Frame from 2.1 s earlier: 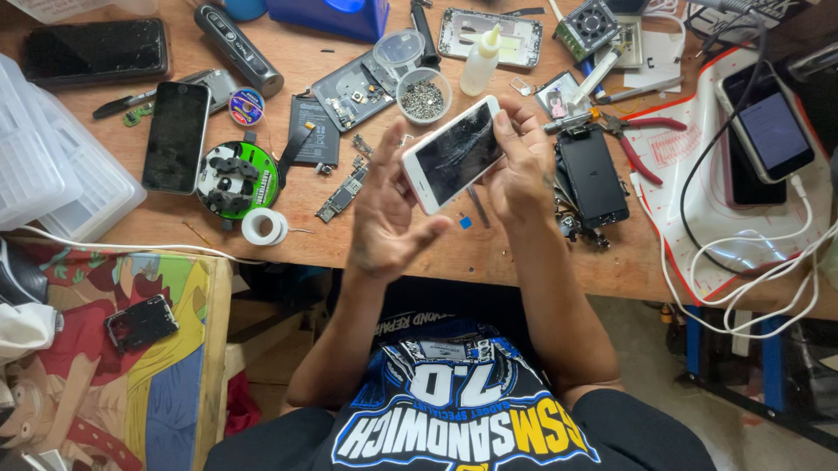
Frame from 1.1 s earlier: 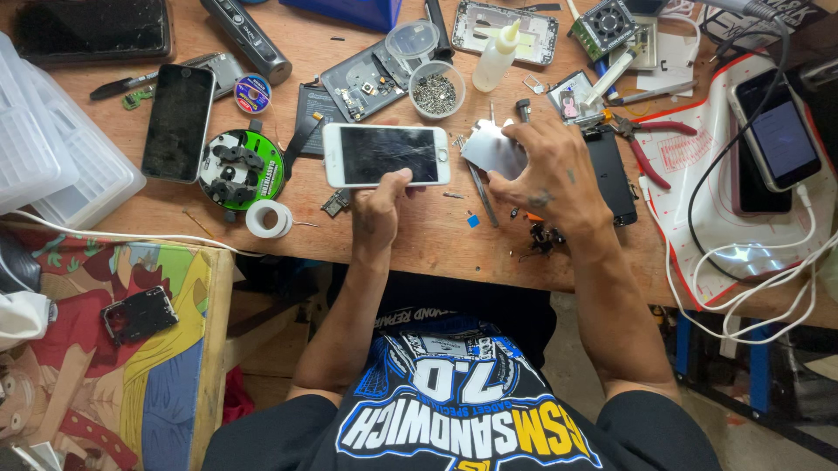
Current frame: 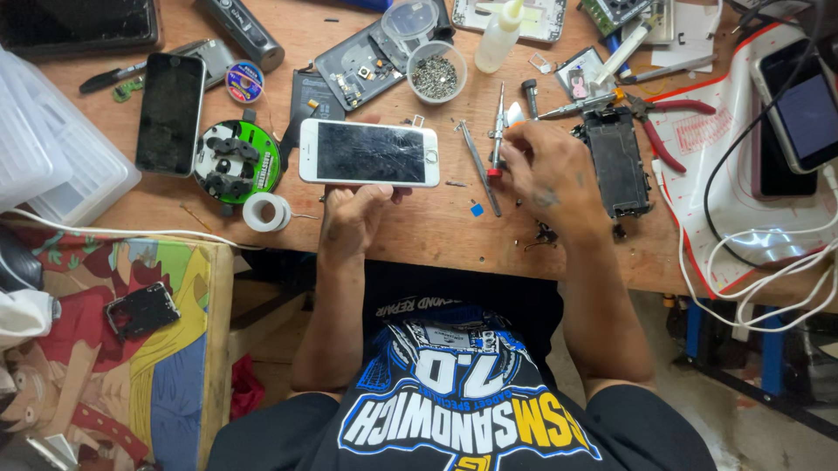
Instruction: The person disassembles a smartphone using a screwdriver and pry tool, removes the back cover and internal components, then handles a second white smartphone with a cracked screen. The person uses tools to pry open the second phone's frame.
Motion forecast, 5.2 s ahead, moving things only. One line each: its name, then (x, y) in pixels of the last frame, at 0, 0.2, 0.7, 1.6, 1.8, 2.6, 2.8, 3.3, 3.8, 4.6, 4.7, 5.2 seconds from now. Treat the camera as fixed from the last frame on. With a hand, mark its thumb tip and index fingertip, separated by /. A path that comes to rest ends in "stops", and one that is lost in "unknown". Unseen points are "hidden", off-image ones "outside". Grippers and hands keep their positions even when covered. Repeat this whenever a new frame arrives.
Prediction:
white smartphone with cracked screen: (369, 153) (379, 155) (382, 150) (341, 150) (359, 152) (371, 158) (370, 157) (380, 157) (377, 159) (375, 160) (375, 160) (383, 167)
orange and black pry tool: (522, 146) (522, 146) (522, 146) (522, 146) (522, 146) (516, 169) (535, 136) (523, 164) (507, 177) (503, 175) (503, 175) (490, 185)
left hand: (387, 188)/(375, 120) (395, 189)/(386, 127) (397, 189)/(395, 121) (369, 171)/(341, 111) (383, 172)/(361, 116) (371, 158)/(381, 130) (372, 152)/(381, 126) (404, 153)/(370, 112) (402, 156)/(369, 121) (402, 157)/(368, 124) (401, 157)/(369, 124) (409, 161)/(379, 132)
right hand: (505, 149)/(508, 141) (485, 145)/(502, 128) (493, 152)/(506, 131) (523, 175)/(544, 152) (508, 171)/(536, 146) (528, 166)/(536, 119) (540, 179)/(519, 134) (513, 153)/(519, 125) (476, 162)/(477, 145) (473, 161)/(473, 144) (472, 160)/(474, 145) (462, 160)/(468, 146)

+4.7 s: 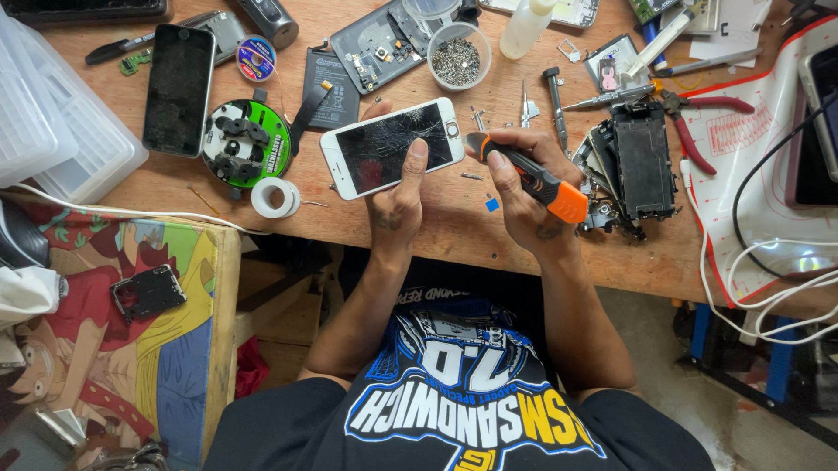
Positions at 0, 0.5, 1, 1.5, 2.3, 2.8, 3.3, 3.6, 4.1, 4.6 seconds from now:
orange and black pry tool: (530, 174) (516, 184) (547, 162) (546, 183) (538, 163) (538, 181) (542, 166) (547, 194) (540, 202) (535, 193)
left hand: (419, 146)/(386, 109) (428, 151)/(397, 118) (417, 146)/(391, 115) (421, 146)/(401, 115) (421, 149)/(408, 120) (412, 142)/(409, 121) (416, 144)/(414, 125) (402, 138)/(408, 126) (408, 140)/(410, 126) (414, 139)/(415, 128)
right hand: (494, 154)/(497, 137) (484, 153)/(491, 138) (512, 147)/(508, 135) (507, 156)/(513, 144) (520, 152)/(504, 139) (495, 180)/(508, 152) (514, 161)/(502, 167) (500, 187)/(510, 171) (478, 198)/(493, 180) (490, 184)/(492, 173)

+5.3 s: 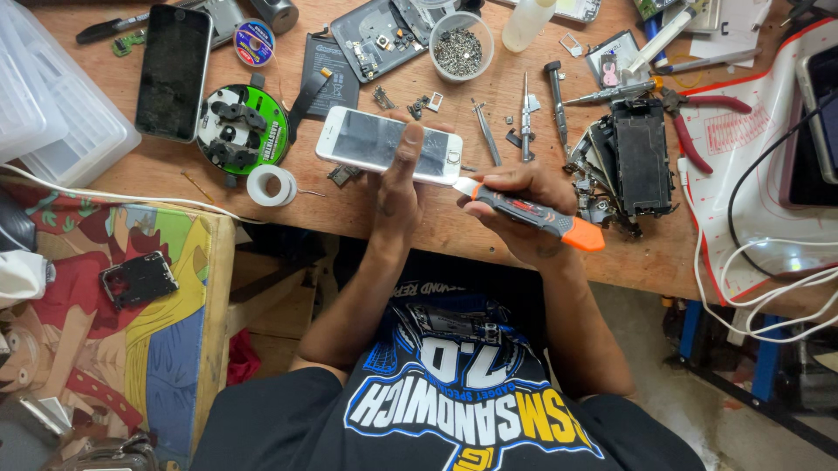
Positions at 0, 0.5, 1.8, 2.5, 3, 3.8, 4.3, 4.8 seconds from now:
white smartphone with cracked screen: (389, 145) (389, 143) (407, 139) (406, 138) (396, 133) (398, 140) (404, 142) (409, 144)
orange and black pry tool: (530, 213) (534, 201) (492, 220) (450, 236) (560, 206) (554, 181) (552, 196) (559, 190)
left hand: (417, 131)/(412, 119) (414, 126)/(420, 122) (450, 190)/(417, 110) (454, 176)/(422, 118) (425, 162)/(414, 106) (406, 176)/(426, 118) (414, 178)/(432, 115) (419, 183)/(428, 119)
right hand: (472, 210)/(492, 184) (483, 194)/(495, 183) (430, 213)/(443, 185) (426, 209)/(405, 176) (490, 184)/(502, 157) (494, 177)/(504, 157) (496, 178)/(507, 164) (500, 176)/(509, 161)

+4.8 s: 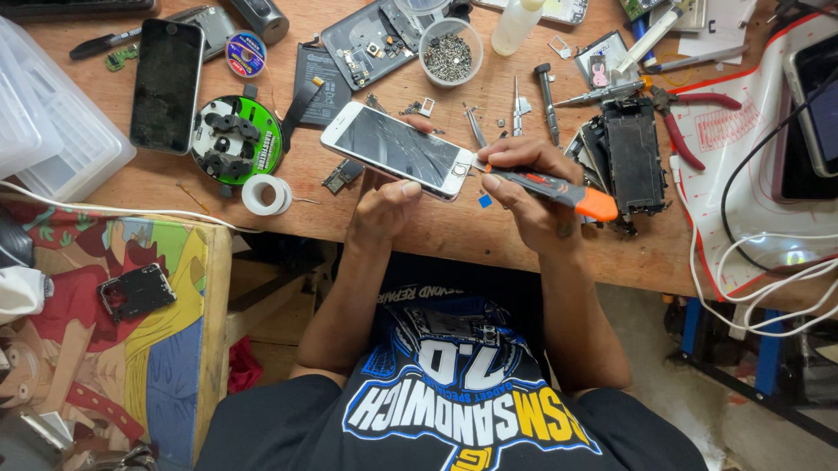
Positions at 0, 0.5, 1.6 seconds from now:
left hand: (409, 187)/(416, 123) (406, 188)/(419, 123) (407, 195)/(431, 107)

